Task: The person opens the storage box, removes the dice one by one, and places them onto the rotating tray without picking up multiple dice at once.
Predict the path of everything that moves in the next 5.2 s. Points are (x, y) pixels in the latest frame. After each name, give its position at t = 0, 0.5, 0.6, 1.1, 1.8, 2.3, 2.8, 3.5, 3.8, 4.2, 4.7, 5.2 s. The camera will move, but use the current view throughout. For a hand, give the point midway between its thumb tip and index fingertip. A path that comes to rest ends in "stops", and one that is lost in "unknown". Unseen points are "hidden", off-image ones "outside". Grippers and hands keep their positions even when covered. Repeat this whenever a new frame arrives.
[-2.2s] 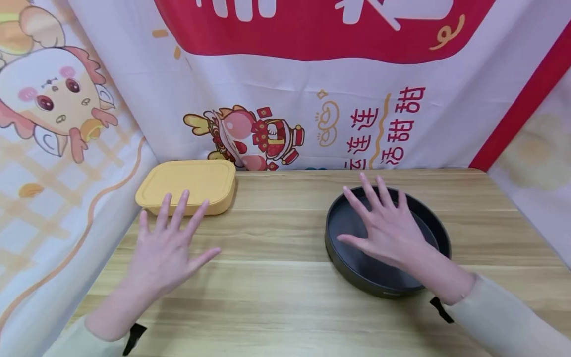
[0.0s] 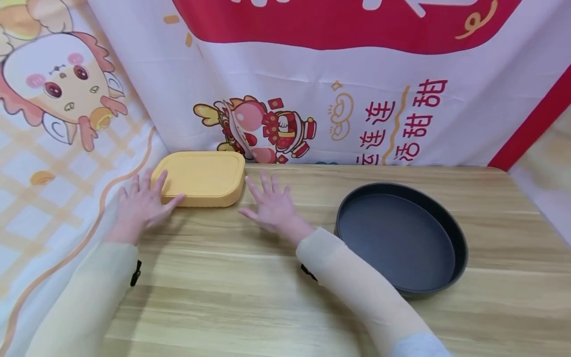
yellow plastic storage box: (198, 199) (198, 199) (198, 199) (209, 207) (215, 213) (224, 226) (236, 239) (253, 254) (258, 257) (265, 261) (271, 263) (273, 264)
yellow plastic lid: (198, 174) (198, 174) (198, 174) (208, 181) (214, 186) (224, 196) (235, 207) (252, 220) (256, 222) (264, 226) (268, 226) (268, 228)
left hand: (171, 182) (170, 179) (171, 180) (178, 186) (177, 192) (185, 206) (195, 218) (208, 235) (212, 239) (217, 242) (222, 241) (254, 256)
right hand: (238, 193) (234, 193) (234, 193) (236, 190) (245, 192) (258, 203) (273, 217) (295, 228) (301, 231) (308, 234) (314, 235) (314, 241)

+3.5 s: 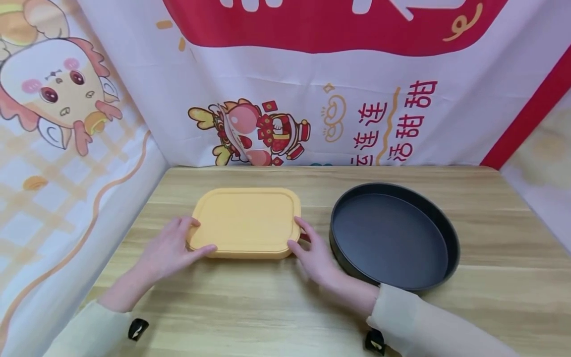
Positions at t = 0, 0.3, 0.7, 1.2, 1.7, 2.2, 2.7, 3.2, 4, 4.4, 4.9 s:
yellow plastic storage box: (245, 253) (250, 256) (256, 259) (262, 261) stops
yellow plastic lid: (245, 220) (250, 223) (257, 226) (261, 227) (261, 228) (261, 228) (261, 228) (262, 226) (259, 223) (259, 223) (251, 217)
left hand: (202, 236) (206, 240) (211, 242) (216, 242) (248, 256) (250, 260) (251, 259) (251, 256) (249, 250) (248, 245) (238, 235)
right hand: (288, 228) (294, 231) (301, 234) (307, 235) (307, 240) (307, 242) (307, 241) stops

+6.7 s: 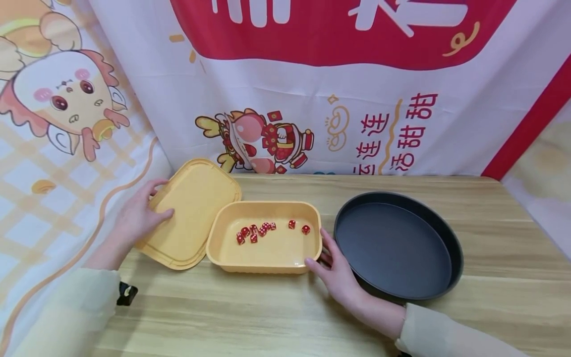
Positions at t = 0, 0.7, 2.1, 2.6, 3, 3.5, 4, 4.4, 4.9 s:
yellow plastic lid: (186, 214) (186, 223) (188, 228) stops
left hand: (166, 194) (170, 213) (176, 216) (215, 217) (247, 232) (271, 250) (280, 243) (285, 226) (295, 219)
right hand: (309, 243) (308, 242) (317, 242) (361, 230) (403, 227) (437, 236) (442, 245) stops

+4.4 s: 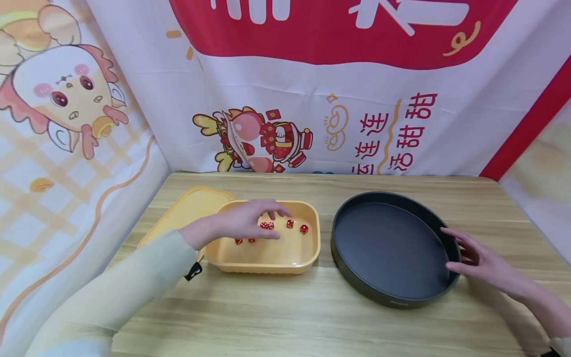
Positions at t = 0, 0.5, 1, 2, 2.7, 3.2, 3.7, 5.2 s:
red die with white dots: (304, 229) (304, 229) (304, 229) (298, 227) (346, 220) (372, 225) (376, 235) (375, 243)
left hand: (283, 226) (294, 219) (300, 228) (297, 231) (344, 222) (370, 227) (373, 236) (320, 210)

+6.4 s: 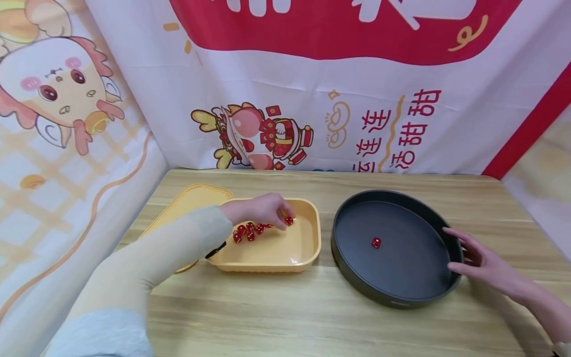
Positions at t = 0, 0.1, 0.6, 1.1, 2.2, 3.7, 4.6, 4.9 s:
red die with white dots: (289, 221) (290, 222) (294, 227) (301, 217) (361, 219) (366, 240) stops
left hand: (286, 224) (287, 226) (292, 230) (298, 220) (359, 220) (345, 224) (269, 223) (252, 232)

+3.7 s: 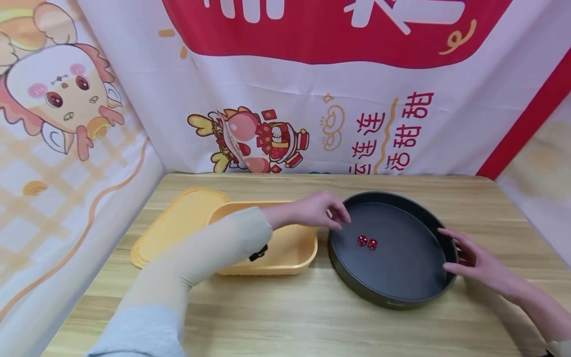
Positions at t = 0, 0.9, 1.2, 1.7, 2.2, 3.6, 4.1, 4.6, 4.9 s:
red die with white dots: (247, 240) (247, 240) (247, 240) (247, 240) (249, 241) (341, 245) (378, 260) (379, 257) (385, 269)
left hand: (340, 225) (265, 225) (248, 234) (243, 240) (246, 244) (339, 245) (377, 260) stops

